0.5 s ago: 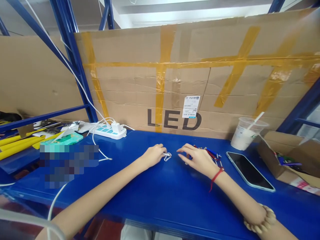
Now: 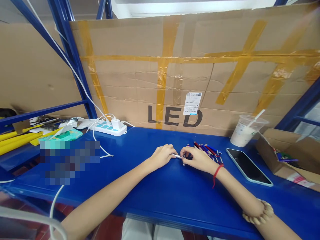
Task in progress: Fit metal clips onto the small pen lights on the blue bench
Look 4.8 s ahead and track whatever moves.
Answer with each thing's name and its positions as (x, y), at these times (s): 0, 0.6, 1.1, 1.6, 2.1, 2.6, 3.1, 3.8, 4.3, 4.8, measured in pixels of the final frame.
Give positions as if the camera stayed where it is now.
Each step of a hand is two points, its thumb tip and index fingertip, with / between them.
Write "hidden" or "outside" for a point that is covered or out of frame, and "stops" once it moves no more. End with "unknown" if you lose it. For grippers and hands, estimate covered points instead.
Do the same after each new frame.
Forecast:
silver pen light with clip: (176, 156) (182, 153) (189, 150) (181, 153) (180, 151) (175, 153) (177, 155) (176, 154) (178, 153) (175, 154)
left hand: (176, 155)/(177, 156) (174, 152)/(178, 151) (173, 150)/(175, 149) (174, 153)/(174, 149) (174, 146)/(174, 156) (166, 136)/(169, 142) (167, 138)/(174, 147) stops
right hand: (184, 158)/(182, 158) (184, 154)/(183, 155) (191, 153)/(191, 154) (182, 154)/(181, 154) (176, 154)/(175, 149) (176, 154)/(170, 153) (176, 157)/(170, 157) (177, 156)/(170, 154) stops

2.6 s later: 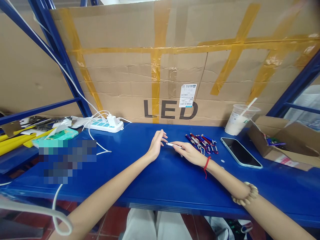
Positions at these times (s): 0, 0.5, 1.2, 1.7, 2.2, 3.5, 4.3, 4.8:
left hand: (162, 130)/(166, 135) (164, 131)/(170, 139) (164, 131)/(170, 139) (165, 132)/(171, 140) (165, 132)/(171, 140) (166, 131)/(171, 140) (168, 133)/(172, 141) (169, 134)/(174, 139)

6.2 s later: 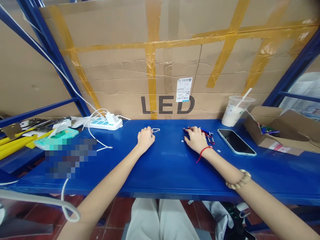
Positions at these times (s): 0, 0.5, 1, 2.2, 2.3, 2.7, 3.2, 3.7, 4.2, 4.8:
silver pen light with clip: (151, 131) (140, 135) stops
purple pen light with clip: hidden (175, 136) (171, 143) (172, 139) (172, 139) (172, 141) (174, 139) stops
left hand: (151, 135)/(152, 134) (157, 134)/(160, 131) (173, 143)/(168, 144) (170, 137)/(168, 140) (169, 135)/(169, 140) (163, 128)/(170, 136) stops
right hand: (185, 136)/(185, 131) (180, 140)/(177, 136) (173, 145)/(173, 143) (173, 140)/(168, 139) (173, 140)/(167, 139) (171, 142)/(168, 141) (172, 140)/(169, 141) (171, 142)/(171, 143) stops

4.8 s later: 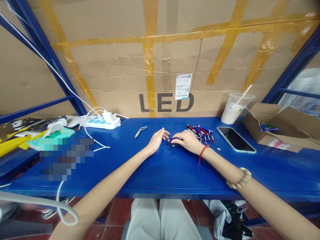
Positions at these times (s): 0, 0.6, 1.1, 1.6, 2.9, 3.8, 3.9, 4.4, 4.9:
purple pen light with clip: (175, 139) (174, 140) (174, 138) (171, 137) (171, 142) (164, 135) (163, 135) (153, 131) (156, 131)
left hand: (163, 127)/(170, 135) (164, 127)/(170, 135) (165, 128)/(170, 135) (168, 130)/(171, 136) (167, 130)/(170, 135) (160, 131)/(161, 131) (162, 131)/(163, 131) (153, 132)/(154, 132) (154, 133)/(156, 131)
right hand: (170, 141)/(170, 142) (169, 143)/(170, 143) (170, 141)/(169, 143) (172, 137)/(168, 139) (172, 138)/(169, 142) (172, 144)/(166, 140) (171, 145)/(164, 139) (176, 136)/(171, 137) (177, 136)/(173, 136)

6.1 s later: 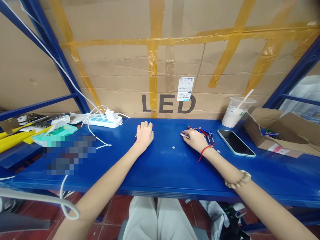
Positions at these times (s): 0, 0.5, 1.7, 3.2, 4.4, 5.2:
silver pen light with clip: (185, 135) (172, 141) (172, 138) (177, 138) stops
left hand: (152, 131)/(153, 128) (174, 141)/(169, 144) (171, 138)/(168, 141) (164, 127)/(164, 134) (161, 123)/(169, 129) (161, 125)/(167, 130)
right hand: (183, 136)/(181, 134) (170, 146)/(174, 146) (173, 139)/(170, 142) (172, 139)/(171, 138) (173, 136)/(170, 137) (172, 140)/(170, 137)

